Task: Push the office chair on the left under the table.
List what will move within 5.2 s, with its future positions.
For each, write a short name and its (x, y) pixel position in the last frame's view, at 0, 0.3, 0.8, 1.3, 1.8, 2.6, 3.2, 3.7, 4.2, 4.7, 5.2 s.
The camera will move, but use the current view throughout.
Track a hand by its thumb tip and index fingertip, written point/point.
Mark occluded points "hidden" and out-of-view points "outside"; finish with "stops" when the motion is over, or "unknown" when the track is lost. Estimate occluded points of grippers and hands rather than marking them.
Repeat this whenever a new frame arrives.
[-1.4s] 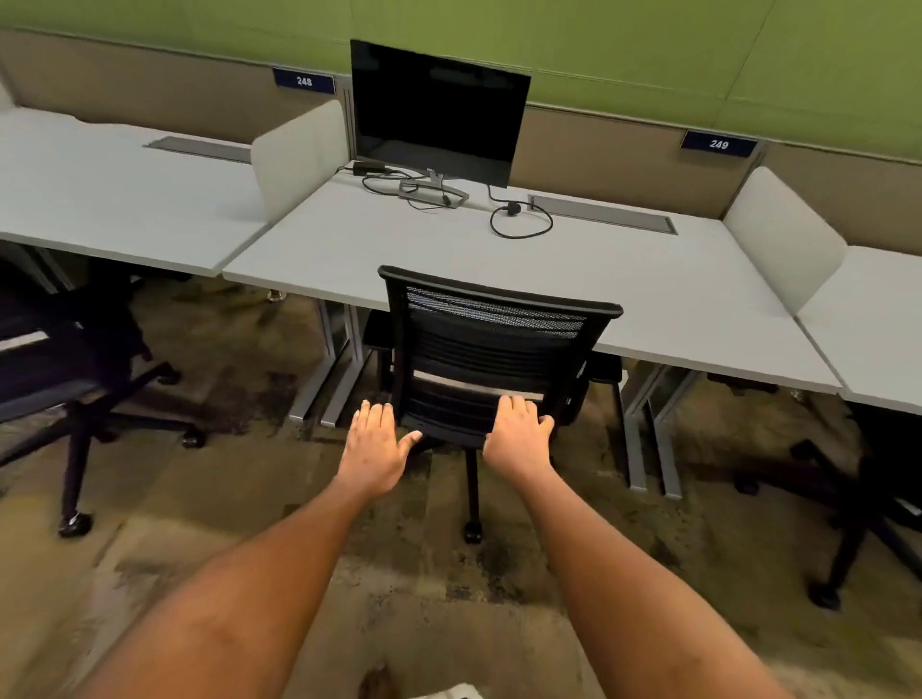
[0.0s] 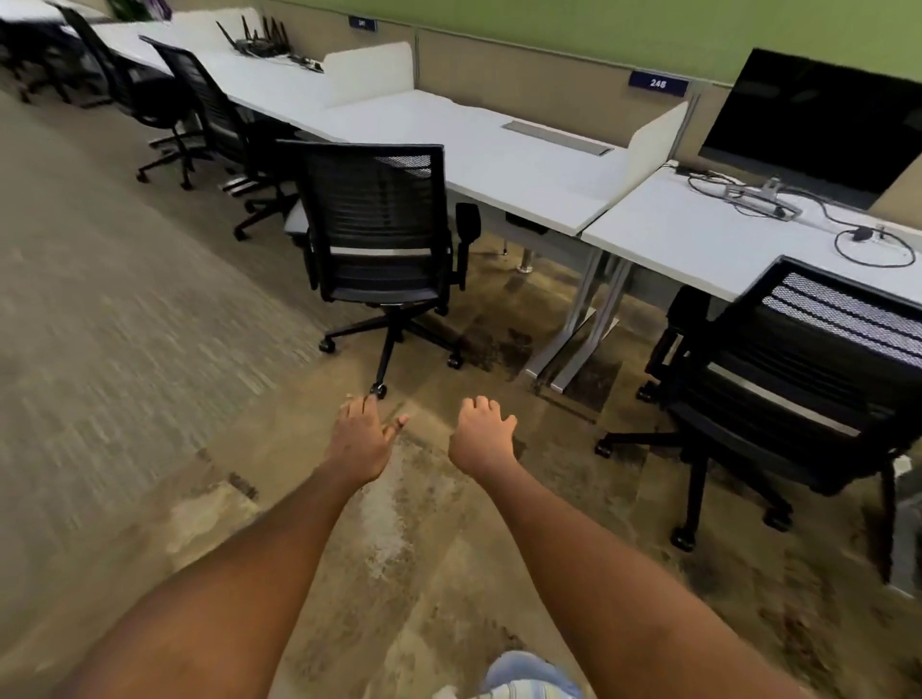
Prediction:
black mesh-back office chair: (380, 257) (380, 257) (380, 257) (380, 257) (391, 273) (380, 279) (370, 288) (373, 281) (380, 269) (388, 256) (398, 252)
left hand: (399, 412)/(372, 405) (353, 361)/(328, 358) (320, 240)/(297, 249) (331, 159)/(315, 164) (353, 149)/(331, 150) (325, 145)/(306, 155) (277, 153)/(267, 151) (277, 141)/(269, 140) (301, 133)/(293, 130) (319, 124)/(310, 122) (324, 116)/(323, 113)
right hand: (457, 430)/(464, 405) (411, 364)/(415, 342) (372, 234)/(380, 217) (380, 174)/(388, 152) (397, 154)/(400, 148) (370, 161)/(370, 162) (321, 167)/(323, 167) (316, 156)/(321, 158) (335, 144)/(338, 146) (352, 137)/(352, 139) (361, 132)/(362, 131)

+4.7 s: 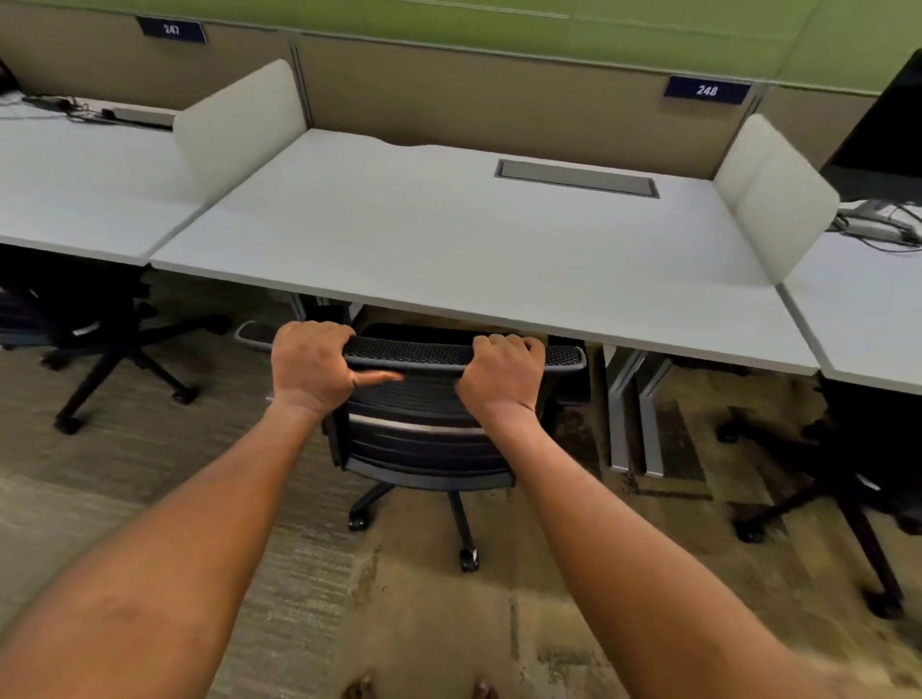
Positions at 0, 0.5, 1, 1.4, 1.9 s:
black mesh-back office chair: (421, 422) (416, 401) (418, 382) (419, 366) (416, 356)
left hand: (400, 369)/(346, 352) (386, 336)/(352, 313) (387, 311)/(351, 299) (387, 291)/(352, 279) (381, 280)/(346, 260)
right hand: (482, 369)/(481, 370) (479, 343)/(471, 333) (479, 319)/(469, 310) (477, 300)/(467, 288) (471, 292)/(463, 279)

